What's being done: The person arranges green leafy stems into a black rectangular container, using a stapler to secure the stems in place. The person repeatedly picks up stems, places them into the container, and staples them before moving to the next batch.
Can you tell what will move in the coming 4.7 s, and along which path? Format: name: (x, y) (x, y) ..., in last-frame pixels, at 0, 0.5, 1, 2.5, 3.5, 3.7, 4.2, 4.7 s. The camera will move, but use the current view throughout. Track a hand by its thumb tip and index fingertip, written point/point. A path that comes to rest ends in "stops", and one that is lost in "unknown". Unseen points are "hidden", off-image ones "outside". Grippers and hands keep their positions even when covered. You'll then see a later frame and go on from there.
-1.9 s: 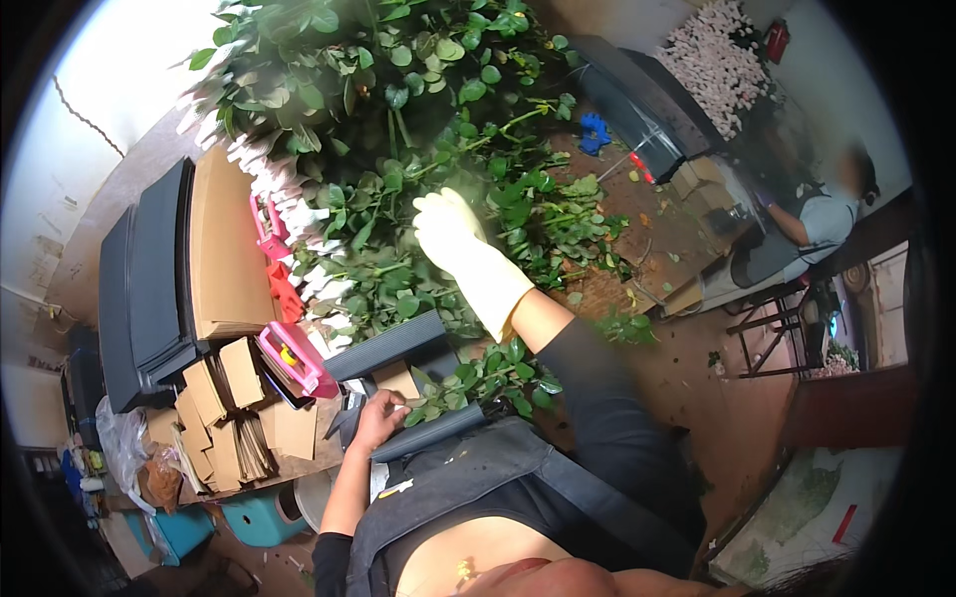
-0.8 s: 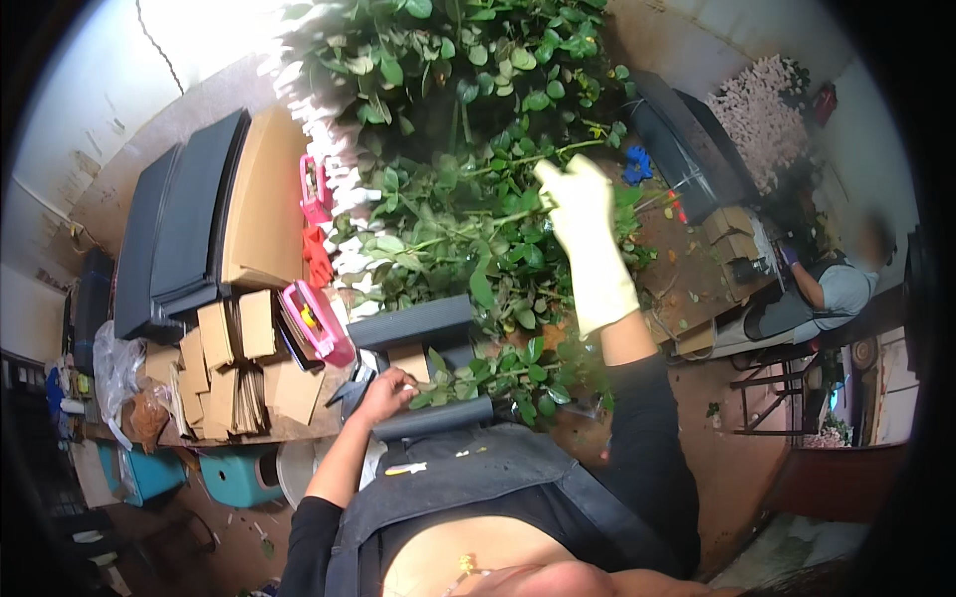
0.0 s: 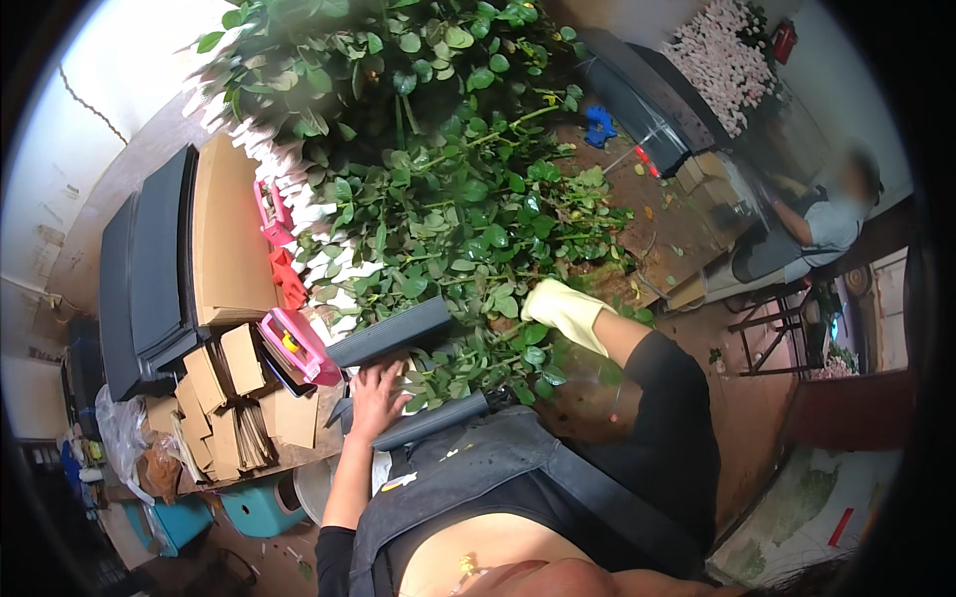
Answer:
leafy rose stem: hidden (439, 237) (453, 209) (467, 351) hidden hidden hidden hidden
leafy rose stem: hidden hidden hidden (446, 207) (446, 357) (445, 352) hidden hidden
left hand: (407, 399)/(397, 368) (406, 397)/(402, 376) (407, 383)/(402, 374) (403, 383)/(395, 370) (403, 379)/(386, 365) (389, 373)/(381, 370) (362, 377)/(369, 378) (386, 374)/(389, 381)
right hand: (532, 315)/(529, 312) (507, 217)/(505, 209) (555, 188)/(542, 180) (535, 194)/(520, 184) (461, 355)/(455, 337) (424, 357)/(426, 339) (439, 352)/(440, 337) (439, 360)/(442, 342)

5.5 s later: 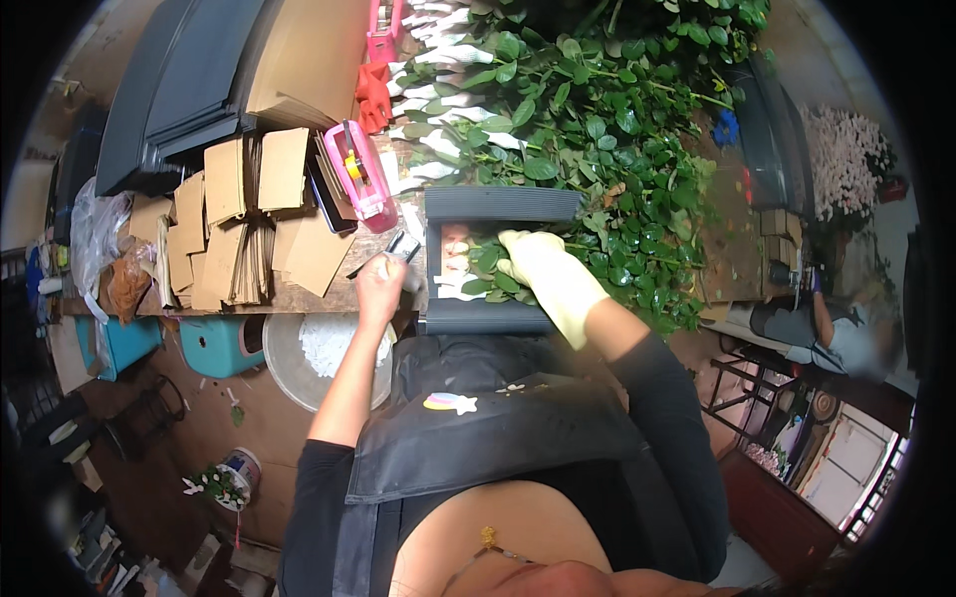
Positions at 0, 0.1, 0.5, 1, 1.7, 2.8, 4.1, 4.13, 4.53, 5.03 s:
black corrugated sheet: (206, 60) (206, 60) (206, 60) (206, 60) (206, 60) (206, 60) (206, 60) (206, 60) (206, 60) (219, 41)
white mesh bud sleeves: (384, 272) (402, 280) (426, 286) (425, 290) (298, 373) hidden hidden hidden hidden hidden
left hand: (398, 265)/(394, 275) (420, 276)/(406, 282) (432, 276)/(430, 283) (452, 284)/(446, 293) (384, 324)/(370, 321) (462, 284)/(448, 249) (457, 255)/(441, 241) (457, 255)/(441, 240) (460, 251)/(444, 237) (242, 95)/(203, 73)
right hand: (495, 252)/(506, 242) (487, 261)/(495, 253) (482, 284)/(477, 270) (487, 291)/(486, 285) (462, 287)/(461, 285) (469, 265)/(476, 257) (479, 253)/(476, 235) (478, 253)/(476, 236) (466, 247)/(463, 234) (504, 291)/(500, 255)

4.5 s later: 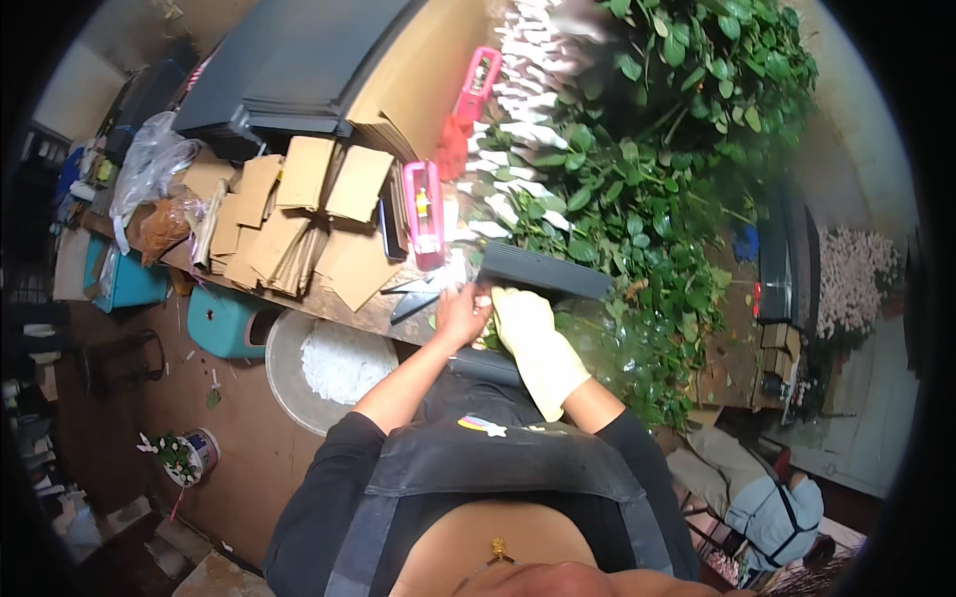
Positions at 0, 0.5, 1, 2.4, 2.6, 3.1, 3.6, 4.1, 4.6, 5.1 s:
black corrugated sheet: (321, 52) (331, 42) (447, 175) (551, 228) (526, 264) (545, 255) (542, 267) (543, 259) (536, 268) (538, 276)
small brown cardboard piece: (360, 273) (360, 273) (360, 273) (360, 273) (360, 273) (351, 271) (459, 314) (463, 240) (500, 320) (499, 321)
small brown cardboard piece: hidden hidden hidden hidden hidden hidden (467, 310) (398, 293) stops
left hand: (490, 308)/(479, 292) (350, 101)/(326, 65) (468, 310)/(489, 298) (505, 347)/(507, 308) (511, 345)/(513, 306) (517, 320)/(535, 299) (510, 330)/(524, 318) (506, 340)/(519, 301) (485, 337)/(495, 306) (479, 326)/(483, 317)
right hand: (499, 305)/(498, 294) (532, 346)/(534, 316) (538, 304)/(508, 275) (514, 287)/(516, 246) (508, 283)/(513, 269) (372, 285)/(347, 261) (480, 314)/(481, 300) (466, 238)/(471, 220) (510, 318)/(510, 324) (508, 320)/(517, 331)

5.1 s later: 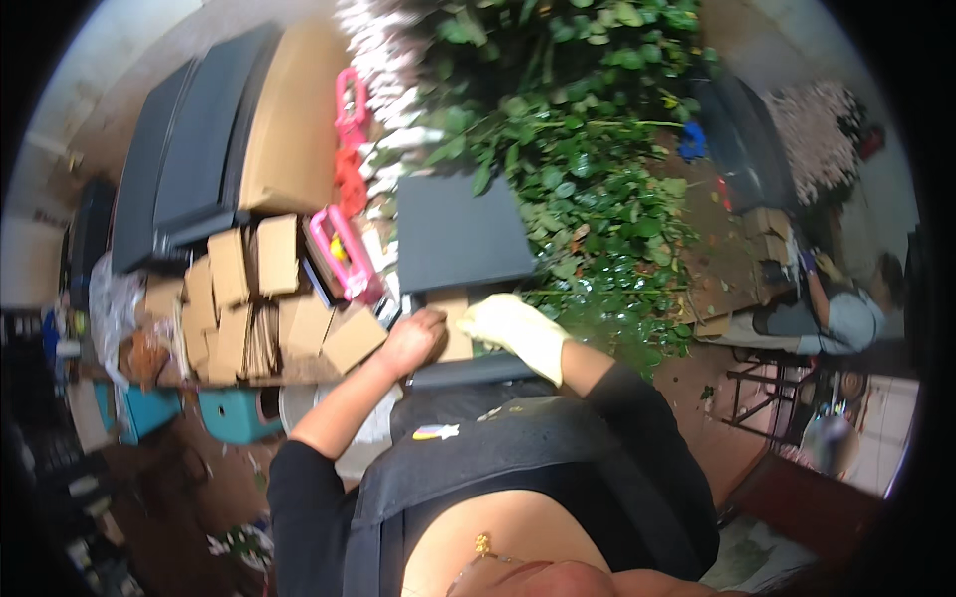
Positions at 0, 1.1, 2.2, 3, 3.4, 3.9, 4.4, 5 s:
leafy rose stem: hidden (532, 110) (568, 145) (533, 255) (522, 326) (508, 336) (508, 336) hidden
leafy rose stem: hidden hidden hidden hidden hidden (594, 206) (517, 321) (524, 328)
left hand: (440, 336)/(441, 326) (427, 347)/(437, 329) (440, 338)/(442, 324) (444, 349)/(439, 308) (436, 342)/(440, 322) (435, 337)/(438, 319) (440, 334)/(444, 317) (426, 364)/(443, 334)
right hand: (460, 322)/(475, 328) (533, 139)/(534, 137) (602, 171)/(592, 148) (601, 262)/(586, 250) (562, 326)/(559, 307) (669, 256)/(662, 236) (592, 333)/(581, 326) (604, 320)/(601, 310)

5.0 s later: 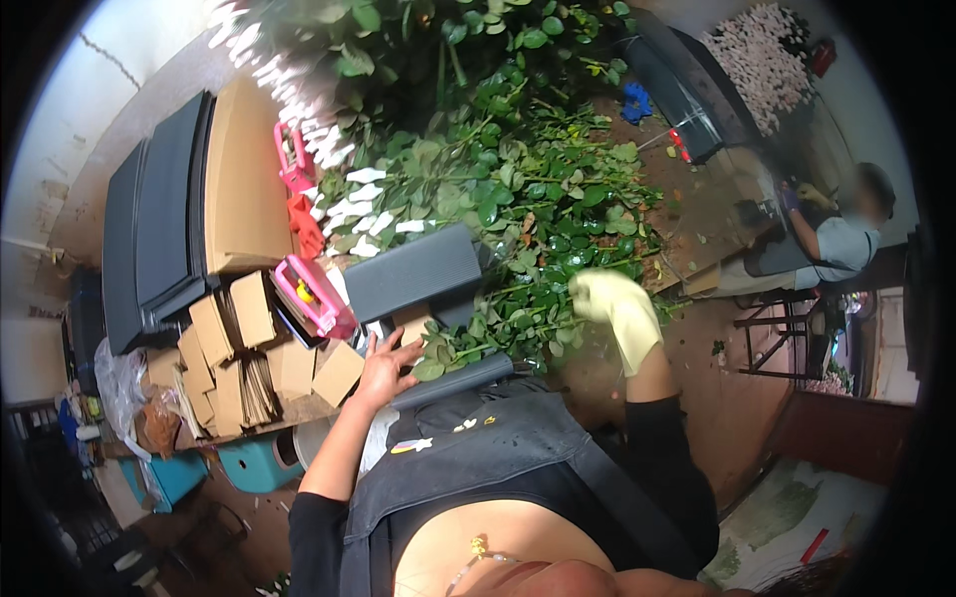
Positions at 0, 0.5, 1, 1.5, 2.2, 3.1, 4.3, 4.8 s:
leafy rose stem: hidden (490, 136) (503, 314) (489, 317) (489, 317) hidden hidden hidden
leafy rose stem: hidden hidden hidden hidden (465, 227) (445, 239) (487, 325) hidden
leafy rose stem: hidden hidden hidden hidden hidden hidden (447, 117) (466, 330)
left hand: (413, 383)/(422, 351) (419, 363)/(420, 355) (420, 362)/(408, 324) (424, 365)/(418, 337) (427, 353)/(420, 342) (421, 348)/(421, 339) (413, 353)/(411, 329) (417, 330)/(410, 319)
right hand: (578, 304)/(575, 295) (551, 141)/(543, 136) (578, 300)/(568, 297) (574, 296)/(561, 275) (514, 223)/(492, 213) (511, 217)/(508, 220) (473, 126)/(458, 111) (488, 320)/(490, 320)

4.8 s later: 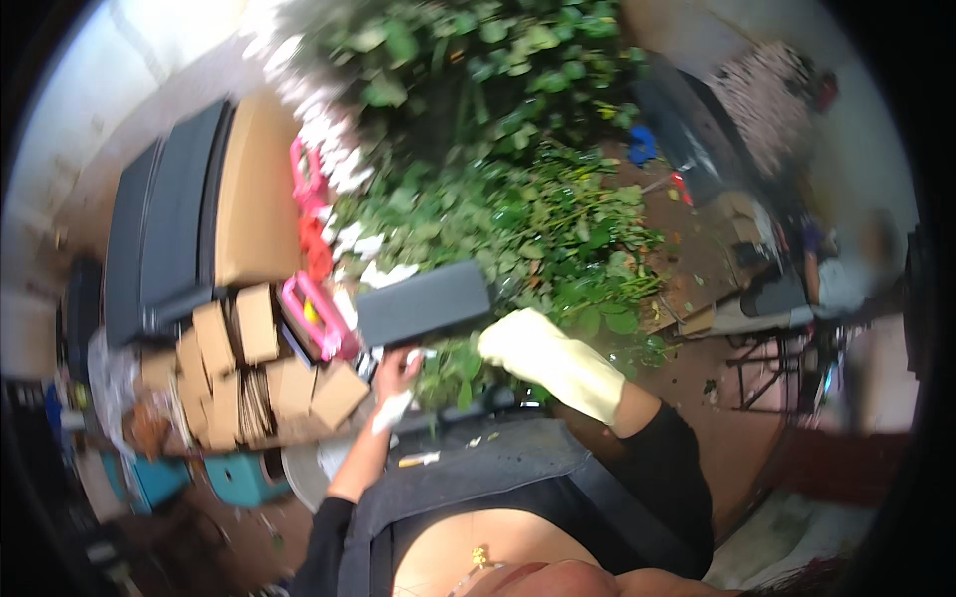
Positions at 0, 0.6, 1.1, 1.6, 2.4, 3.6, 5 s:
leafy rose stem: (471, 363) (481, 331) hidden hidden hidden hidden hidden
white mesh bud sleeves: hidden (409, 374) (409, 374) (409, 374) (396, 395) (355, 420) hidden
left hand: (418, 359)/(411, 348) (430, 352)/(418, 342) (389, 347)/(397, 354) (396, 341)/(396, 345) (408, 365)/(395, 374) (368, 393)/(362, 407) (437, 405)/(409, 357)
right hand: (493, 354)/(495, 355) (445, 345)/(452, 330) (437, 338)/(441, 333) (443, 355)/(445, 342) (451, 363)/(453, 340) (452, 373)/(449, 337) (438, 383)/(445, 372)

